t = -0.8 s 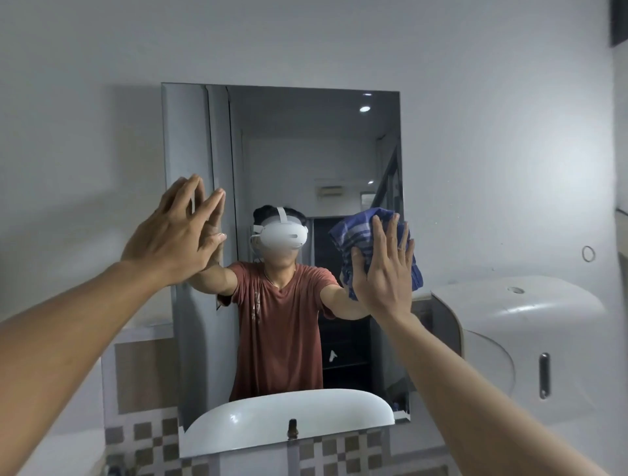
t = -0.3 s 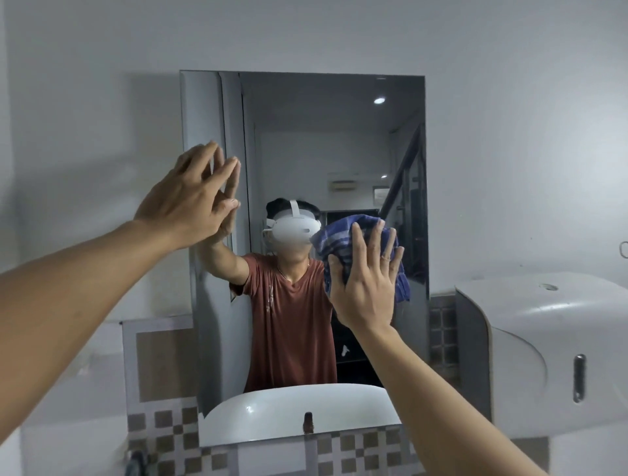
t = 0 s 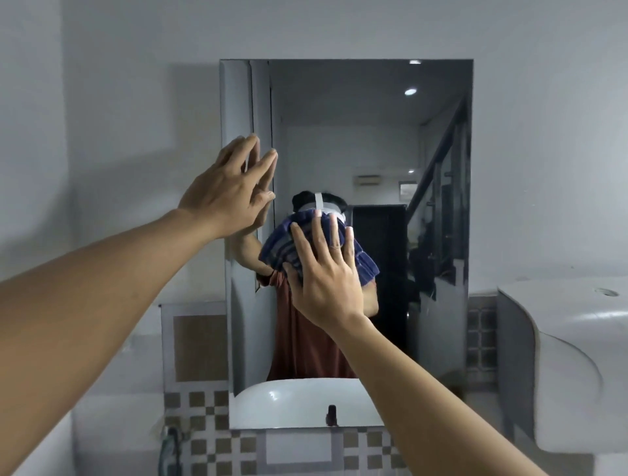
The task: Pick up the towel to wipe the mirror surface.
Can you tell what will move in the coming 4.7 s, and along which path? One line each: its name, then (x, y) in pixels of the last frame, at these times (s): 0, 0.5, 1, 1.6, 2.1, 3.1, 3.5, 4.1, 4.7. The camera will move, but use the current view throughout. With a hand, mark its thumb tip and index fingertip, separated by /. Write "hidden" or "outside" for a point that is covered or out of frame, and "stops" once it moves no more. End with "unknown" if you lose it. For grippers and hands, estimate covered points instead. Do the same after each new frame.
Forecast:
blue plaid towel: (317, 249) (272, 306) (329, 295) (428, 289) (423, 358) (269, 354) (324, 382) (423, 369) (406, 409)
left hand: (270, 189)/(268, 146) (273, 210)/(269, 154) (273, 213)/(269, 162) (289, 289)/(285, 232) (284, 266)/(282, 218) (271, 256)/(275, 216) (270, 301)/(270, 258) (278, 307)/(274, 261) (273, 306)/(273, 260)
right hand: (293, 262)/(300, 223) (252, 330)/(238, 293) (308, 312)/(300, 276) (410, 291)/(427, 257) (404, 361)/(422, 325) (254, 374)/(235, 344) (311, 402)/(292, 369) (399, 375)/(418, 334) (378, 428)/(389, 379)

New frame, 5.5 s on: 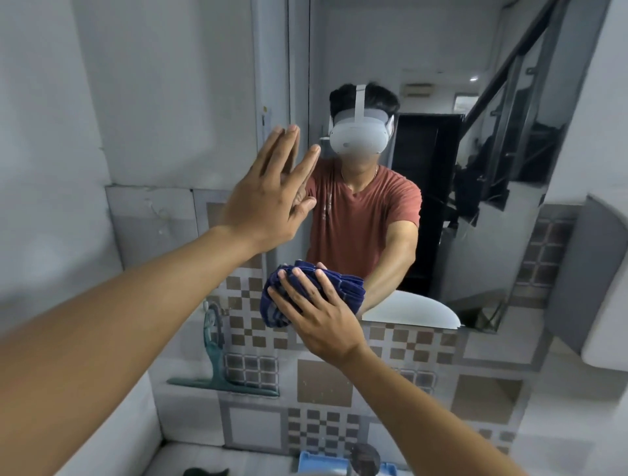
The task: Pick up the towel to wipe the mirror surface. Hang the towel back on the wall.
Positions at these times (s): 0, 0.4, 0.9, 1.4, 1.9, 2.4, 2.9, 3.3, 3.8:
blue plaid towel: (310, 295) (295, 325) (288, 334) (267, 310) (167, 281) (130, 210) (146, 229) stops
left hand: (310, 194)/(310, 145) (310, 198)/(310, 147) (248, 230)/(263, 209) (258, 266)/(243, 278) (165, 225)/(158, 219) (103, 164)/(97, 161) (120, 191)/(136, 180) (118, 186)/(137, 180) (135, 200)/(148, 182)
right hand: (296, 314)/(278, 282) (287, 344)/(275, 335) (289, 308)/(294, 314) (317, 261)/(287, 262) (195, 256)/(198, 226) (171, 171)/(150, 166) (168, 196)/(155, 181) (166, 193)/(161, 189) (157, 219)/(150, 192)

